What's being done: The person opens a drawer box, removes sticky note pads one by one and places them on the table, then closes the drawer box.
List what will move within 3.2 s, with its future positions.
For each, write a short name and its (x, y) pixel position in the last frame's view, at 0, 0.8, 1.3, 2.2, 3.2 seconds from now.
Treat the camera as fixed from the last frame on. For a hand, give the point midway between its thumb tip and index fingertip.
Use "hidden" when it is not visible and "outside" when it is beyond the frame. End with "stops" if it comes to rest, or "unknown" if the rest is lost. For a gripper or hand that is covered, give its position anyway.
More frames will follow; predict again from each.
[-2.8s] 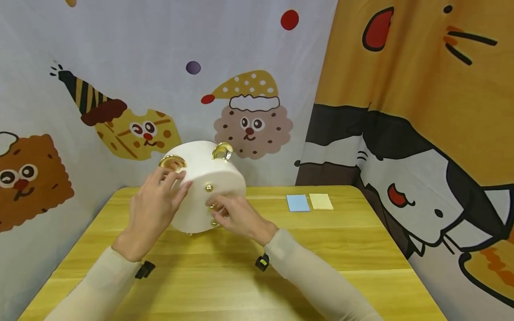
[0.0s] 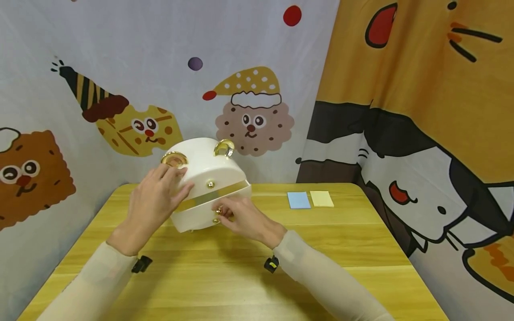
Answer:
white drawer with gold knob: (207, 209) (209, 213) (211, 217) (212, 222) (214, 228)
right hand: (216, 215) (218, 221) (220, 224) (222, 230) (224, 238)

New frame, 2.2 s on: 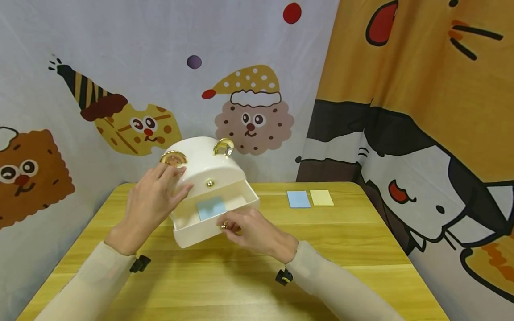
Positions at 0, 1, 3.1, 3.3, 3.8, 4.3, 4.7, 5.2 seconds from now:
white drawer with gold knob: (212, 221) (214, 227) (219, 235) stops
right hand: (221, 230) (224, 238) (230, 248) (231, 248) (233, 248) (233, 249) (233, 248) (237, 242)

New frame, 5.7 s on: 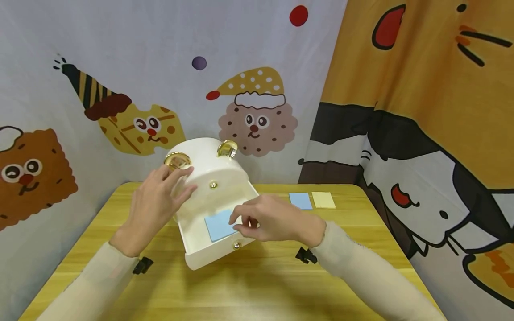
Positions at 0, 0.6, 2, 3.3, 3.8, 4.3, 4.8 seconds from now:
right hand: (236, 229) (222, 212) (213, 221) (216, 232) stops

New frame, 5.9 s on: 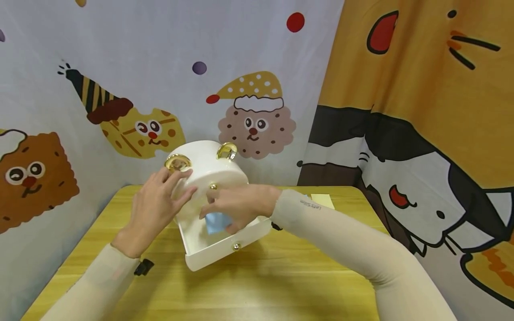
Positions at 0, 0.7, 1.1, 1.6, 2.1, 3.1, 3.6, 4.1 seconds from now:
blue sticky note pad: (218, 221) (220, 216) (222, 213) (227, 211) (237, 211) (262, 210) (272, 210) (282, 209)
right hand: (214, 227) (215, 222) (216, 219) (220, 216) (230, 213) (258, 213) (270, 212) (278, 211)

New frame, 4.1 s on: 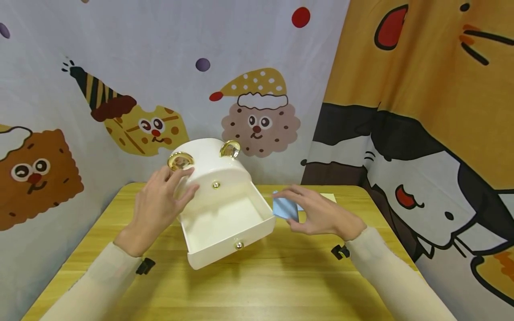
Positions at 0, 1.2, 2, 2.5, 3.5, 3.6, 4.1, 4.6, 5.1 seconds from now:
blue sticky note pad: (285, 209) (302, 214) (305, 220) (305, 221) (305, 220) (305, 221) stops
right hand: (282, 210) (303, 217) (306, 224) (308, 229) (309, 231) (308, 231) (309, 231) (309, 229) (303, 225)

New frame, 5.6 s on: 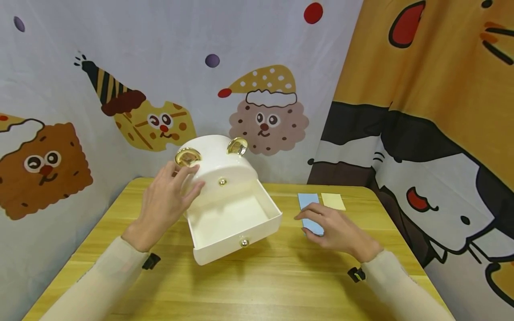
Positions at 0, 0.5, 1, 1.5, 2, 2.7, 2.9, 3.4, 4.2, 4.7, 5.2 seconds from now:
white drawer with gold knob: (234, 226) (234, 226) (234, 226) (234, 226) (234, 226) (234, 226) (234, 226) (234, 226) (233, 226) (231, 221) (229, 216)
right hand: (302, 227) (295, 232) (287, 238) (276, 242) (267, 246) (252, 251) (249, 252) (245, 252) (245, 249) (241, 244) (237, 234)

